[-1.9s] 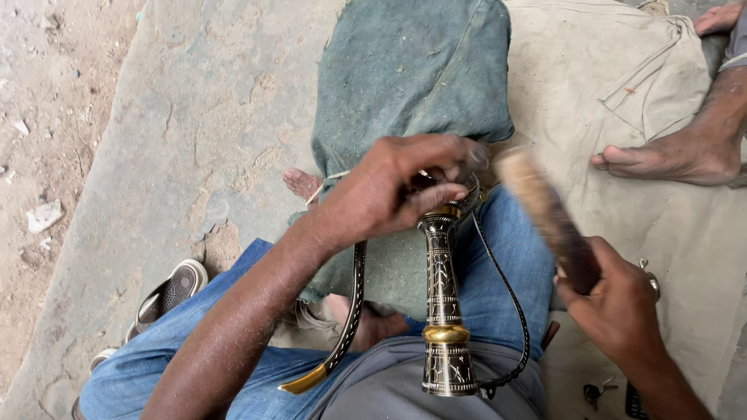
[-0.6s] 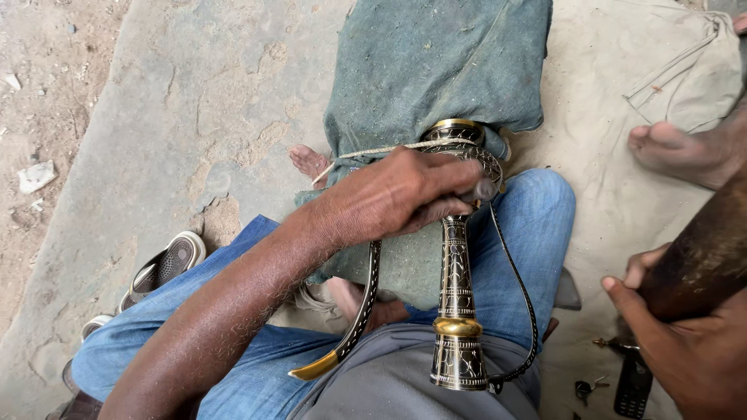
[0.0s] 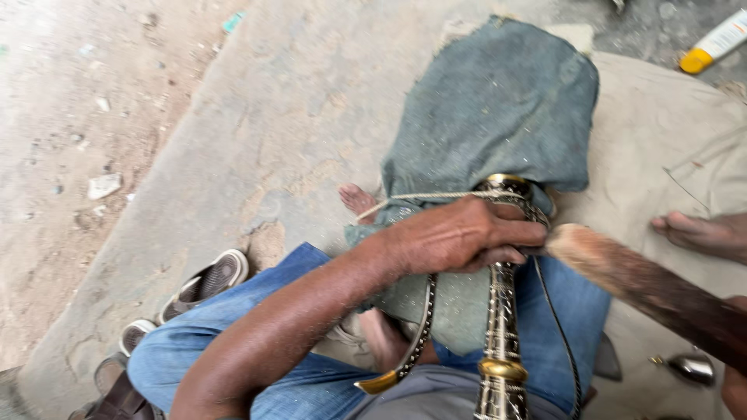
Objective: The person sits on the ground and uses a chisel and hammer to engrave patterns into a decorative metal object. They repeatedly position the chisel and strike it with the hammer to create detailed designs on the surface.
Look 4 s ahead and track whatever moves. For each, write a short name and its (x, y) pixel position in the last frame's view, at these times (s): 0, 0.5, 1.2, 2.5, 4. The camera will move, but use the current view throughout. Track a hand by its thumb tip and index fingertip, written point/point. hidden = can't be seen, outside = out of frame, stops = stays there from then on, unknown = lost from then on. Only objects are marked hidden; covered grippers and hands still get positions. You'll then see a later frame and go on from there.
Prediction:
wooden mallet stick: (654, 292) (713, 307) outside outside outside
small steel chisel: (539, 249) (540, 238) (551, 240) (546, 260) (474, 237)
engraved metal hookah vessel: (502, 297) (501, 291) (505, 294) (508, 296) (520, 278)
left hand: (524, 266)/(546, 243) (526, 262)/(533, 236) (532, 264)/(545, 231) (526, 271)/(544, 251) (482, 267)/(470, 238)

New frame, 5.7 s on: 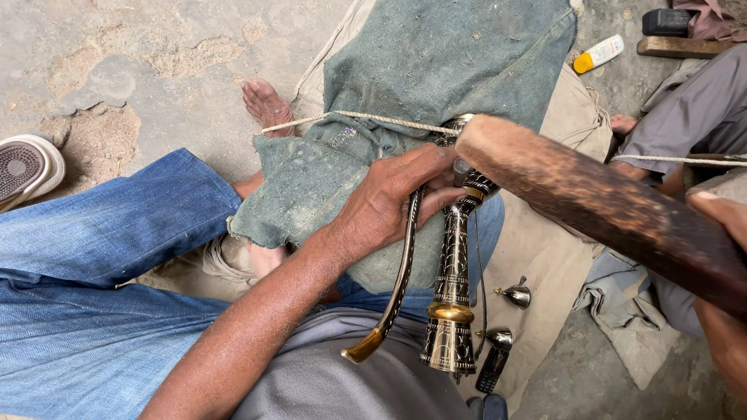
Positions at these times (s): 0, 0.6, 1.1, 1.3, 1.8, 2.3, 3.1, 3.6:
wooden mallet stick: (619, 212) (614, 223) (595, 217) (607, 215) (677, 153) (627, 189) (631, 293) (573, 266)
small steel chisel: (455, 167) (454, 174) (454, 180) (454, 175) (453, 163) (451, 168) (490, 158) (498, 180)
left hand: (461, 201)/(465, 154) (462, 200)/(468, 170) (456, 201)/(455, 177) (455, 198)/(456, 170) (457, 196)/(452, 158) (457, 196)/(455, 157) (472, 186)/(479, 160) (479, 199)/(489, 169)
right hand: (679, 260)/(691, 205) (665, 271)/(678, 220) (655, 275)/(673, 227) (657, 276)/(674, 229) (655, 271)/(673, 222) (647, 275)/(668, 229) (541, 323)/(560, 309) (563, 326)/(587, 297)

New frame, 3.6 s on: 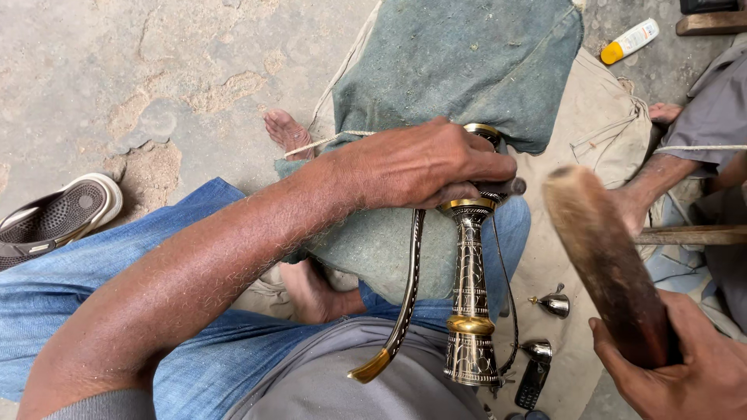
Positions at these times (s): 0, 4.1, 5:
wooden mallet stick: (609, 271) (454, 323) (454, 323)
engraved metal hookah vessel: (469, 245) (410, 228) (427, 227)
right hand: (602, 337)/(627, 305) (483, 300)/(485, 287) (421, 272)/(419, 255)

